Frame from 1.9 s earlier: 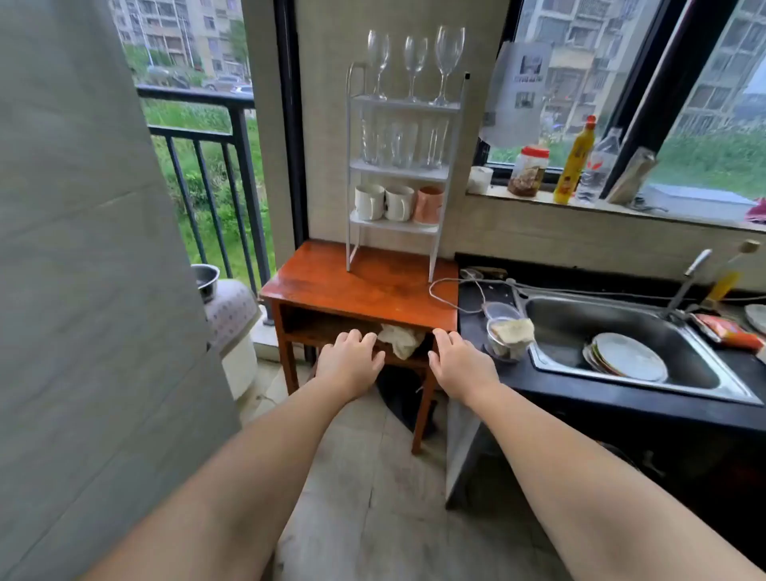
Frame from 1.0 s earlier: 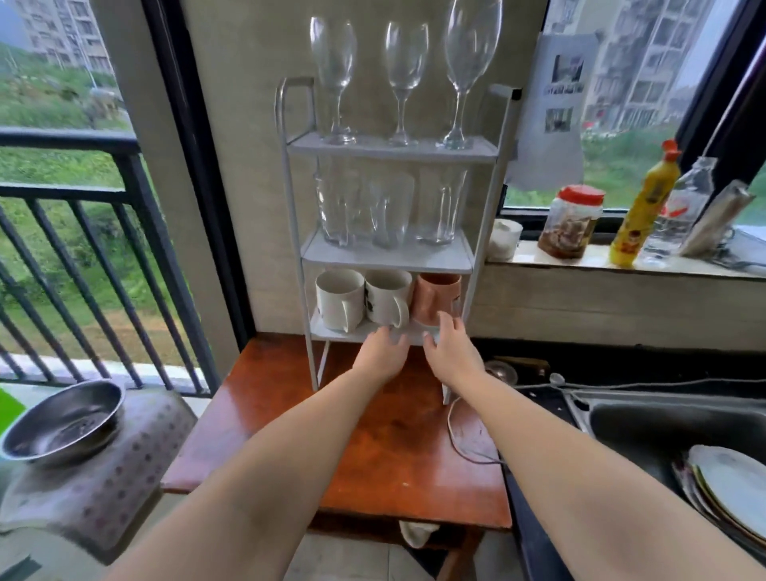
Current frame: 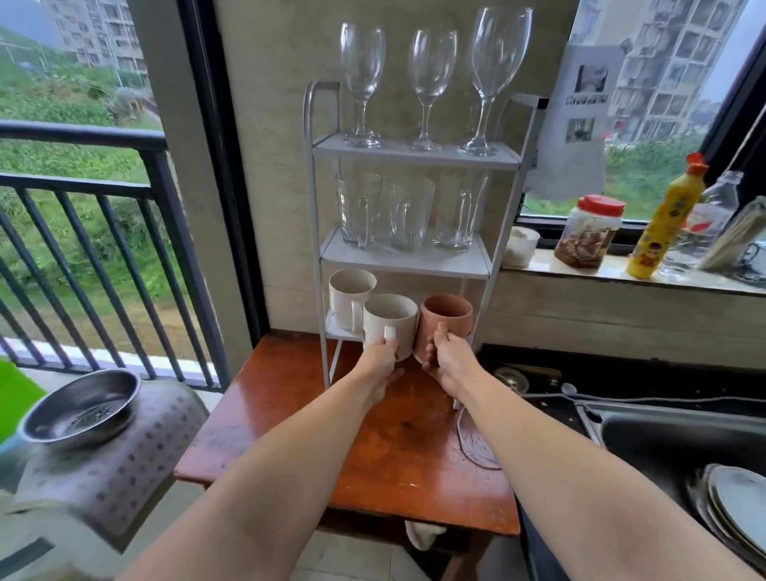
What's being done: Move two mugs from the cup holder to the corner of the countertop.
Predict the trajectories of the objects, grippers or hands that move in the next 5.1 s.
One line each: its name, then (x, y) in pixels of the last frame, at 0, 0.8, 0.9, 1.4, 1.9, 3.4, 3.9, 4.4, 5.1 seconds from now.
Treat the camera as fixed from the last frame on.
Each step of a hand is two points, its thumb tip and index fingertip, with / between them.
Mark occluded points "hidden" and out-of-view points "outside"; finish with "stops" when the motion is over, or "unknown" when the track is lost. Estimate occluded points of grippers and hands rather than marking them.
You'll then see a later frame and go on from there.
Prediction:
pink ceramic mug: (443, 325) outside outside hidden hidden hidden hidden hidden hidden
white ceramic mug: (390, 323) (635, 501) (752, 576) hidden hidden hidden hidden hidden hidden
left hand: (391, 337)/(399, 345) (623, 512)/(642, 542) (734, 579)/outside unknown
right hand: (440, 325)/(428, 341) outside outside unknown

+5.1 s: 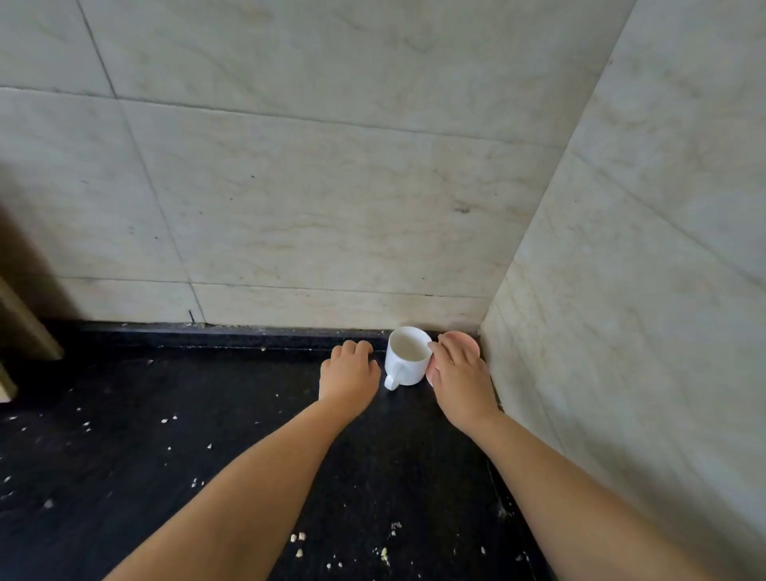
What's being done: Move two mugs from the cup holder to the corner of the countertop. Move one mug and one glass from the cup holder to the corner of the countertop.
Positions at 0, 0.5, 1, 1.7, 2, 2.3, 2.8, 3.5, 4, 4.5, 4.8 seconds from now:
left hand: (370, 358)/(366, 346) outside/(114, 538) unknown
right hand: (437, 368)/(432, 339) (247, 533)/(226, 484) unknown

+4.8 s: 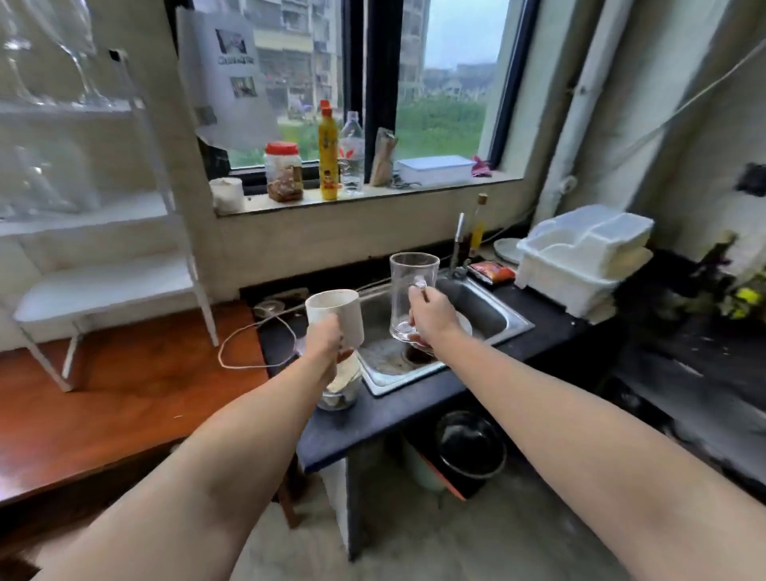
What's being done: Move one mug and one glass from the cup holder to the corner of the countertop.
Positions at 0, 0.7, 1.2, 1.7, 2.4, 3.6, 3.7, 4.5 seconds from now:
white ceramic mug: (335, 319) (616, 367) outside outside outside outside outside outside
tall smooth glass mug: (413, 295) (740, 409) outside outside outside outside outside outside
left hand: (334, 321)/(339, 326) (609, 371)/(604, 367) outside outside outside outside outside outside
right hand: (413, 287)/(406, 305) (733, 404)/(715, 411) outside outside outside outside outside outside

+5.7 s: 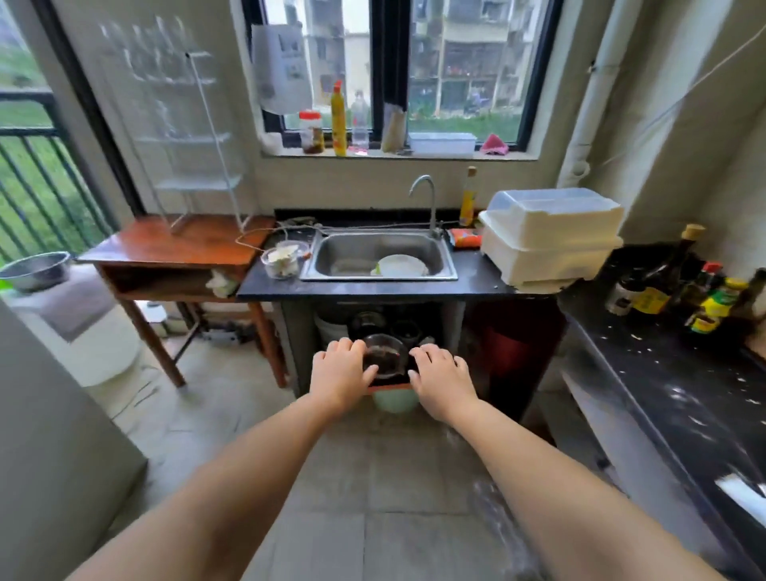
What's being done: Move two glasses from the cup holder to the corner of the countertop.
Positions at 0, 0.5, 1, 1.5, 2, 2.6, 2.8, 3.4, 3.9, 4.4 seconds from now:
faceted glass mug: hidden (152, 119) (152, 119) (152, 119) (152, 119) (150, 113) (149, 116) (132, 144) (182, 221) (235, 289)
ribbed glass mug: hidden (175, 118) (175, 118) (175, 118) (175, 118) (172, 113) (168, 114) (158, 149) (214, 228) (263, 319)
left hand: (375, 364)/(362, 351) (188, 331)/(179, 326) (143, 255)/(136, 257) (127, 185)/(123, 185) (145, 132)/(142, 131) (151, 116)/(158, 121) (145, 111)/(155, 120) (127, 141)/(132, 148) (178, 219)/(192, 228) (236, 291)/(237, 299)
right hand: (409, 370)/(411, 351) (228, 331)/(232, 318) (180, 248)/(186, 243) (152, 191)/(160, 187) (159, 128)/(170, 126) (166, 115)/(162, 121) (170, 109)/(163, 115) (165, 144)/(157, 150) (222, 221)/(215, 228) (274, 315)/(260, 320)

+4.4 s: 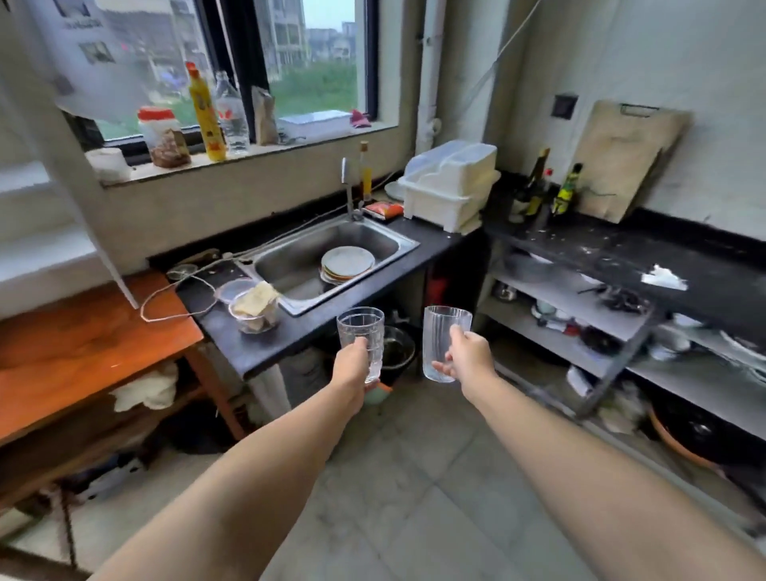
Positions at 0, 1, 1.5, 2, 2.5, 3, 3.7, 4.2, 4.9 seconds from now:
faceted glass mug: (361, 341) (677, 318) outside outside outside outside outside outside outside
ribbed glass mug: (445, 343) outside outside outside outside outside outside outside hidden
left hand: (365, 342)/(378, 349) (673, 322)/(677, 332) outside outside outside outside outside outside outside
right hand: (455, 331)/(445, 345) outside outside outside outside outside outside outside outside

